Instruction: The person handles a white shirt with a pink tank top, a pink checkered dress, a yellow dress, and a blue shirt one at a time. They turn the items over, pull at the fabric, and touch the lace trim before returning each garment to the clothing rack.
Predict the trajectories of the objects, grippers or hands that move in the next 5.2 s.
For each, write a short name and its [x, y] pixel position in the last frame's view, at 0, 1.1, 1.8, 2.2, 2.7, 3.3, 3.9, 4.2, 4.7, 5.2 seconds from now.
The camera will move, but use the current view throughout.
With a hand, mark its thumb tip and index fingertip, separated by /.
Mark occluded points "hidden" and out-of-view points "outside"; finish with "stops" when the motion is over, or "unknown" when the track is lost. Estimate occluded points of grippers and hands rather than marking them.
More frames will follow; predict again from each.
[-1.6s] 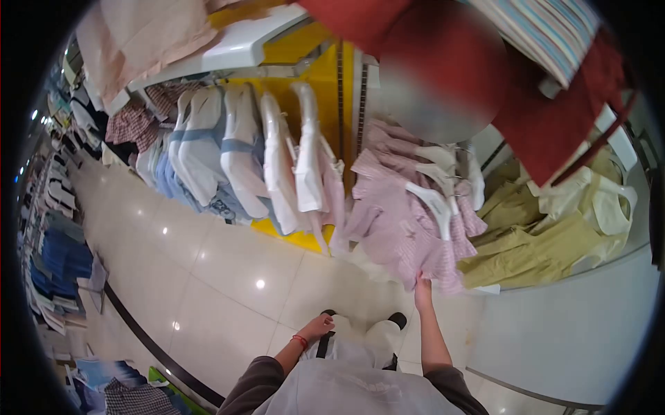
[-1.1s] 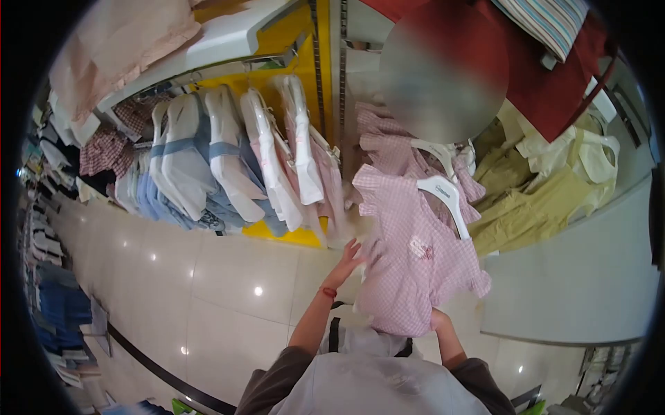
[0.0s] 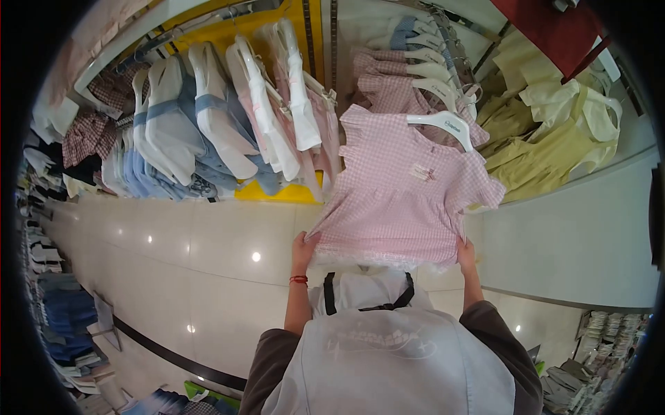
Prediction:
pink checkered dress with lace hem on a white hanger: [400, 191] [389, 172] [386, 173] [380, 172] [384, 171] [383, 171] [381, 171] [382, 172] [388, 168] [395, 167]
left hand: [317, 235]/[315, 239] [304, 243]/[303, 199] [261, 221]/[278, 204] [311, 236]/[293, 218] [323, 241]/[318, 227] [325, 241]/[321, 228] [325, 243]/[323, 234] [323, 246]/[320, 240] [277, 238]/[273, 232] [309, 236]/[312, 234]
right hand: [457, 238]/[457, 235] [412, 232]/[431, 218] [345, 224]/[347, 218] [337, 221]/[342, 216] [342, 224]/[348, 218] [345, 224]/[351, 220] [346, 226]/[349, 222] [349, 222]/[354, 218] [364, 207]/[369, 207] [355, 222]/[360, 222]

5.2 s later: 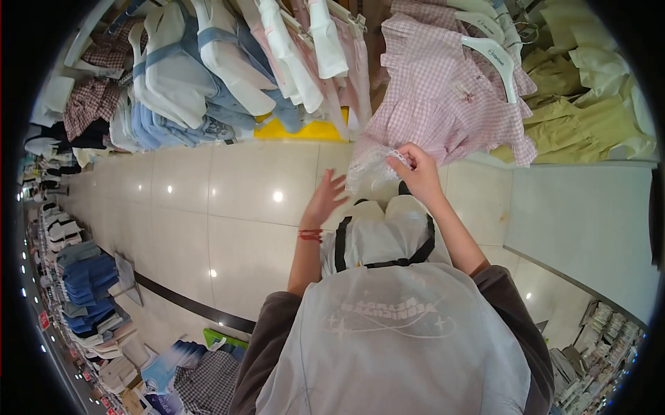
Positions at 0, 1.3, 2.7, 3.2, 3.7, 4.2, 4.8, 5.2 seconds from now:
pink checkered dress with lace hem on a white hanger: [439, 102] [433, 112] [440, 123] [452, 135] [457, 145] [452, 143] [458, 116] [458, 110]
left hand: [334, 175]/[337, 173] [329, 151]/[331, 156] [322, 156]/[337, 142] [308, 157]/[327, 147] [317, 171]/[326, 154] [309, 187]/[328, 149] [329, 175]/[353, 136] [330, 180]/[345, 140]
right hand: [389, 161]/[394, 160] [410, 174]/[411, 166] [481, 190]/[474, 179] [499, 187]/[493, 173] [513, 188]/[505, 174] [489, 186]/[486, 182] [353, 248]/[344, 205] [374, 193]/[380, 155]

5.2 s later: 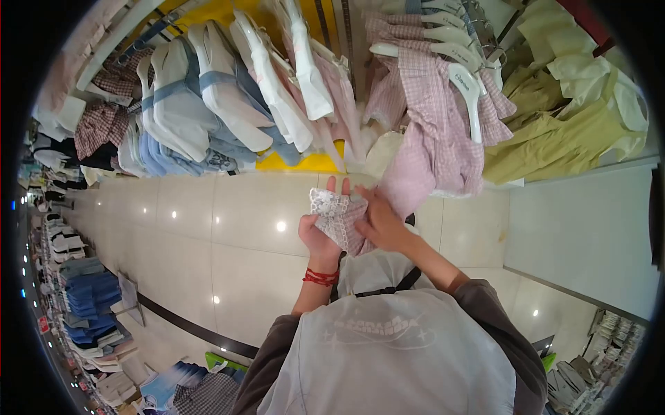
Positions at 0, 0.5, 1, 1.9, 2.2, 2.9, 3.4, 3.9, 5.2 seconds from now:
pink checkered dress with lace hem on a white hanger: [431, 143] [446, 133] [427, 113] [442, 113] [462, 127] [460, 128] [434, 150] [434, 154] [423, 155]
left hand: [313, 214]/[328, 178] [332, 214]/[332, 222] [370, 217]/[357, 189] [421, 199]/[420, 184] [417, 143]/[396, 107] [399, 107]/[401, 102] [410, 157]/[401, 165] [411, 191]/[410, 189] [378, 216]/[374, 215]
right hand: [357, 225]/[362, 190] [451, 161]/[462, 140] [422, 168]/[438, 144] [495, 129]/[507, 117] [515, 134]/[523, 129] [519, 146]/[515, 139] [467, 177]/[465, 167] [482, 197]/[474, 188] [494, 198]/[486, 196]

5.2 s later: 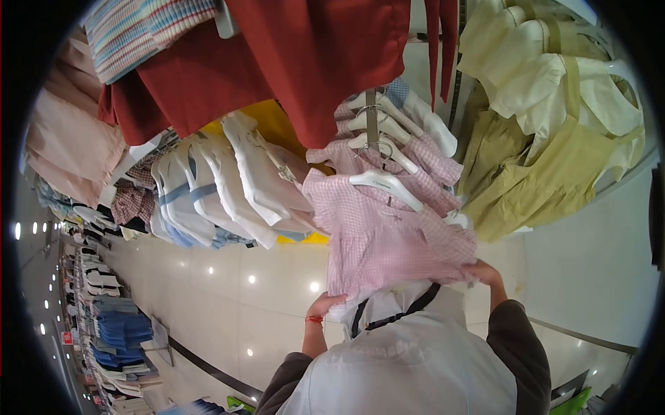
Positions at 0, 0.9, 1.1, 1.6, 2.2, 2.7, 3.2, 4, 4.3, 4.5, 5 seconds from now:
pink checkered dress with lace hem on a white hanger: [384, 237] [374, 233] [372, 236] [364, 239] [365, 222] [360, 217] [370, 218] [381, 220] stops
left hand: [343, 296]/[345, 293] [298, 271]/[302, 265] [291, 270]/[296, 264] [300, 283]/[307, 262] [366, 279]/[369, 275] [374, 279]/[371, 265] [341, 269]/[345, 262] [365, 281]/[354, 279] [318, 258]/[331, 254] [319, 258]/[325, 253] [325, 282]/[329, 281]
right hand: [464, 267]/[459, 265] [481, 237]/[475, 231] [480, 240]/[481, 219] [433, 305]/[424, 292] [384, 284]/[380, 255] [391, 252]/[392, 245] [424, 227]/[421, 221] [448, 218]/[446, 212] [449, 215]/[445, 212] [450, 218]/[446, 218] [461, 249]/[450, 245]

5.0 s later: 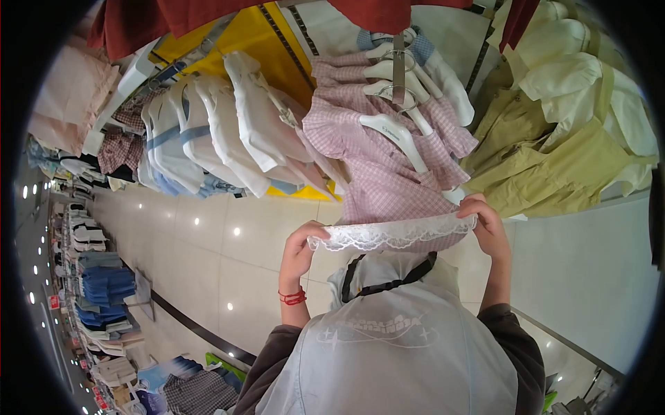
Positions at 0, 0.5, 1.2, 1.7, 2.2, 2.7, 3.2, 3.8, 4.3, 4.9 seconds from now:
pink checkered dress with lace hem on a white hanger: [387, 178] [385, 181] [384, 182] [389, 178] [387, 177] [386, 176] [388, 172] [392, 183] [394, 185] [392, 198]
left hand: [320, 238]/[325, 238] [318, 242]/[319, 245] [393, 249]/[396, 238] [384, 230]/[386, 229] [383, 231]/[385, 239] [358, 217]/[360, 229] [390, 225]/[372, 234] [334, 212]/[322, 231] [356, 228]/[340, 210] [307, 222]/[310, 226]
right hand: [471, 221]/[461, 215] [471, 222]/[465, 220] [428, 237]/[420, 230] [408, 240]/[414, 225] [404, 238]/[407, 229] [429, 217]/[426, 214] [422, 222]/[424, 212] [445, 203]/[439, 212] [427, 220]/[424, 222] [430, 251]/[431, 235]

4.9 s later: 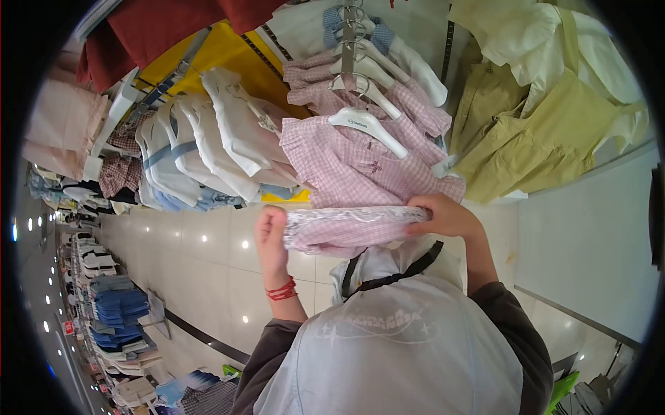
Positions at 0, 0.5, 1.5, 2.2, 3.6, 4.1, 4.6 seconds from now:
pink checkered dress with lace hem on a white hanger: [362, 182] [345, 186] [347, 171] [355, 182] [368, 179] [365, 189] [388, 181]
left hand: [282, 213]/[286, 217] [267, 230]/[273, 230] [335, 217]/[335, 217] [299, 204]/[282, 188] [340, 231]/[335, 228] [332, 258]/[330, 252] [338, 265]/[335, 269]
right hand: [410, 231]/[410, 215] [388, 228]/[387, 207] [364, 225]/[359, 215] [397, 200]/[395, 195] [429, 217]/[427, 202] [426, 224]/[429, 213] [421, 230]/[432, 219]

